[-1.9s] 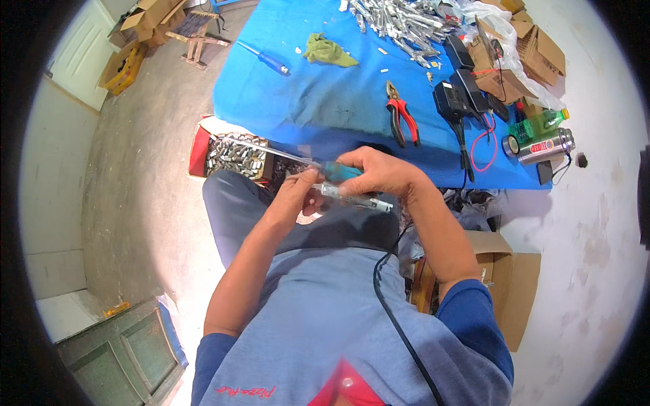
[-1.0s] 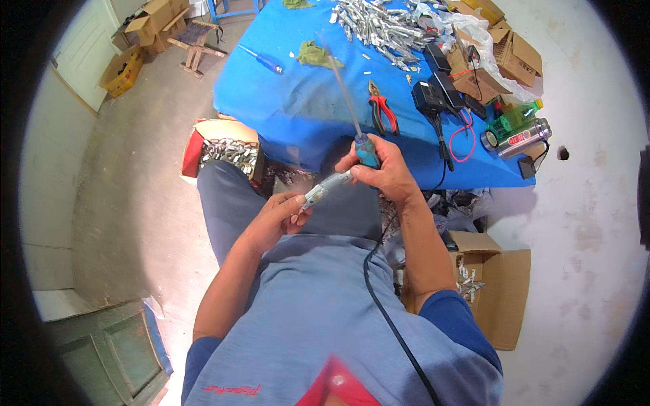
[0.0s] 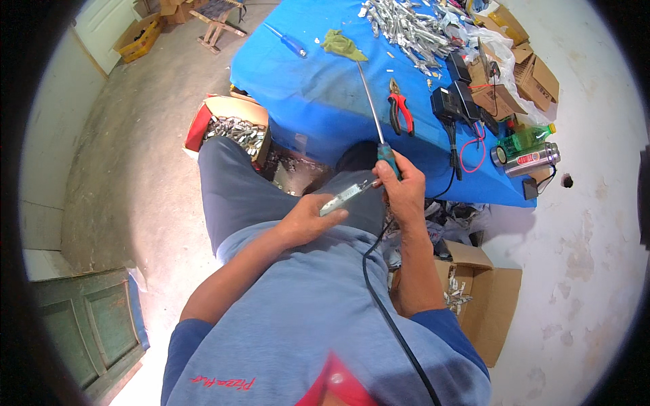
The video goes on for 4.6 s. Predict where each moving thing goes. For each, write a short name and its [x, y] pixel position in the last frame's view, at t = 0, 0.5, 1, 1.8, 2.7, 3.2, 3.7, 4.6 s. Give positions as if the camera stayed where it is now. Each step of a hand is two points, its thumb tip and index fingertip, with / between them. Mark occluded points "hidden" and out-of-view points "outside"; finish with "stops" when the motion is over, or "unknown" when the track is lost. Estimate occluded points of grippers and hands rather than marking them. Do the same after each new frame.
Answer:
long screwdriver with teal handle: [379, 130] [398, 156] [382, 143] [377, 137] [358, 57] [314, 52] [326, 42] [330, 74]
slim white and silver device assembly: [342, 198] [327, 101] [326, 98] [325, 101] [343, 107] [349, 89] [335, 94] [336, 91]
left hand: [346, 209]/[337, 215] [336, 113]/[328, 120] [333, 110]/[326, 116] [334, 113]/[325, 120] [356, 118]/[347, 131] [316, 79]/[310, 92] [317, 82]/[306, 85] [319, 80]/[308, 81]
right hand: [379, 163]/[381, 151] [408, 189]/[410, 166] [401, 171]/[399, 153] [396, 163]/[395, 146] [350, 84]/[351, 84] [334, 74]/[332, 73] [345, 67]/[345, 64] [360, 94]/[357, 80]

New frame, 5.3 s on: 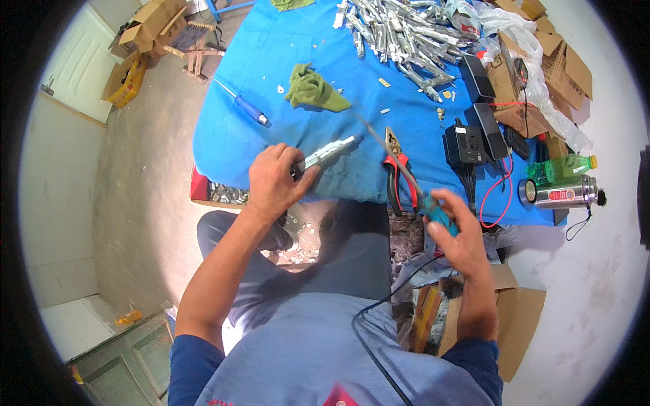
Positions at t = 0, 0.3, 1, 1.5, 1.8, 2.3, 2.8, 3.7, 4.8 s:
long screwdriver with teal handle: [408, 177] [391, 207] [388, 202] [388, 199] [387, 199] [381, 190] stops
right hand: [429, 226]/[433, 195] [413, 247]/[415, 216] [419, 238]/[414, 214] [421, 231]/[416, 212] [421, 230]/[415, 210] [417, 225]/[406, 203] [411, 212]/[402, 189] [413, 221]/[406, 201] [405, 217]/[400, 197]

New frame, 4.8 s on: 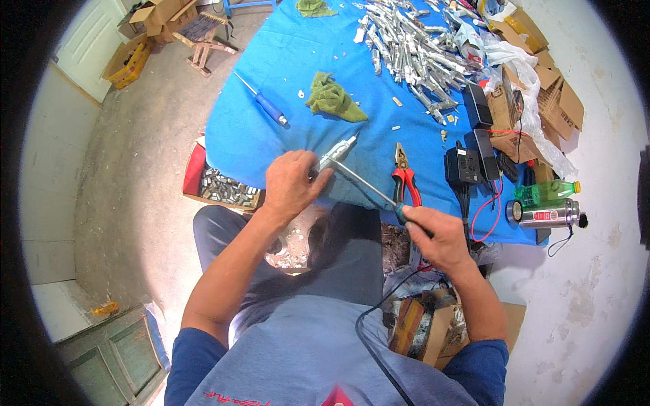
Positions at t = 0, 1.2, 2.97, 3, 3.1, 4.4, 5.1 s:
long screwdriver with teal handle: [386, 198] [394, 197] [322, 99] [347, 89] [377, 99] [376, 212] [380, 204]
slim white and silver device assembly: [332, 154] [330, 155] [320, 155] [316, 155] [316, 162] [322, 157] [323, 154]
left hand: [328, 172]/[313, 165] [328, 171]/[312, 164] [313, 175]/[299, 170] [311, 174]/[295, 172] [311, 175]/[292, 175] [319, 171]/[298, 176] [319, 170]/[298, 175]
right hand: [410, 226]/[407, 208] [413, 232]/[417, 212] [341, 137]/[340, 127] [346, 126]/[348, 119] [382, 136]/[380, 124] [395, 248]/[395, 220] [406, 231]/[398, 211]

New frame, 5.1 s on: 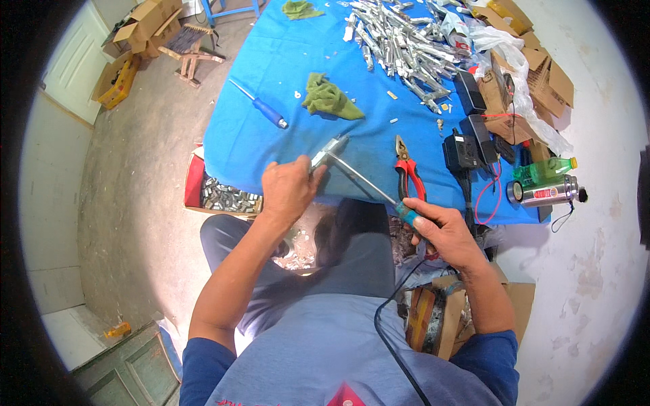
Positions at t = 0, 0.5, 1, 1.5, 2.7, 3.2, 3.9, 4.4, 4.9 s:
long screwdriver with teal handle: [386, 197] [388, 186] [387, 191] [384, 186] [390, 172] [380, 183] [378, 222] [379, 211] [375, 217]
slim white and silver device assembly: [324, 153] [324, 152] [325, 151] [322, 150] [323, 147] [320, 143] [318, 184] stops
left hand: [321, 169]/[302, 176] [322, 170]/[304, 178] [323, 168]/[304, 175] [323, 167]/[303, 175] [324, 161]/[303, 170] [323, 160]/[302, 169] [335, 203]/[324, 217] [326, 195]/[317, 209] [321, 198]/[307, 209]
right hand: [413, 220]/[404, 202] [417, 212]/[408, 191] [417, 212]/[405, 196] [409, 218]/[399, 191] [420, 188]/[407, 173] [411, 216]/[398, 194] [407, 252]/[397, 231] [412, 237]/[400, 218] [404, 236]/[393, 225]

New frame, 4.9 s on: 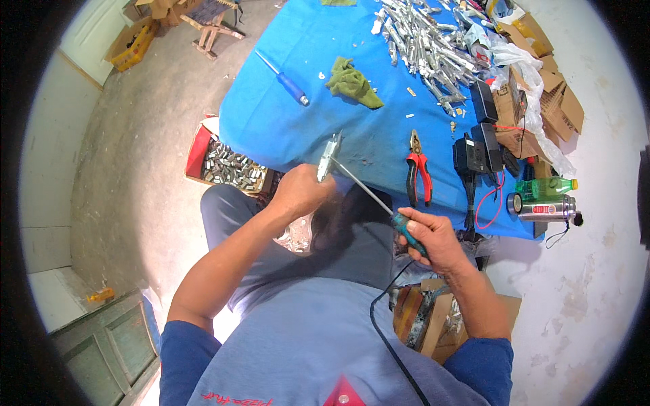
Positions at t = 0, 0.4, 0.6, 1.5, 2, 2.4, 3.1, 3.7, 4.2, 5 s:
long screwdriver with teal handle: [382, 204] [387, 200] [391, 199] [380, 202] [379, 200] [386, 192] [379, 198] [388, 188] stops
left hand: [331, 178]/[315, 188] [332, 179]/[316, 188] [330, 182]/[318, 190] [328, 184]/[318, 192] [328, 178]/[328, 191] [330, 179]/[322, 192] stops
right hand: [409, 225]/[398, 214] [413, 228]/[404, 210] [419, 227]/[408, 204] [409, 233]/[397, 211] [406, 225]/[393, 205] [413, 217]/[401, 195] [401, 230]/[395, 207] [414, 216]/[406, 197] [416, 212]/[406, 195] [420, 201]/[406, 189]

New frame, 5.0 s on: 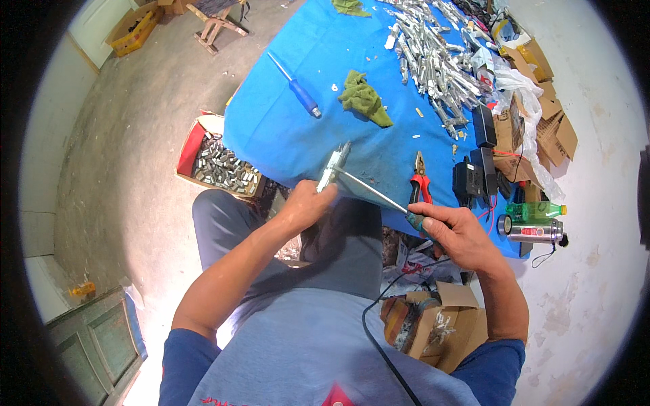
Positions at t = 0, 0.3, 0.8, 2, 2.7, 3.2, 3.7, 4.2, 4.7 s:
long screwdriver with teal handle: [396, 205] [395, 204] [388, 204] [391, 207] [387, 211] [390, 202] [377, 215] [386, 207] [387, 200]
right hand: [425, 225]/[411, 212] [424, 222]/[411, 210] [411, 239]/[404, 214] [415, 237]/[410, 214] [409, 239]/[405, 218] [413, 225]/[407, 203] [395, 239]/[391, 222] [413, 244]/[402, 217] [414, 222]/[404, 206]

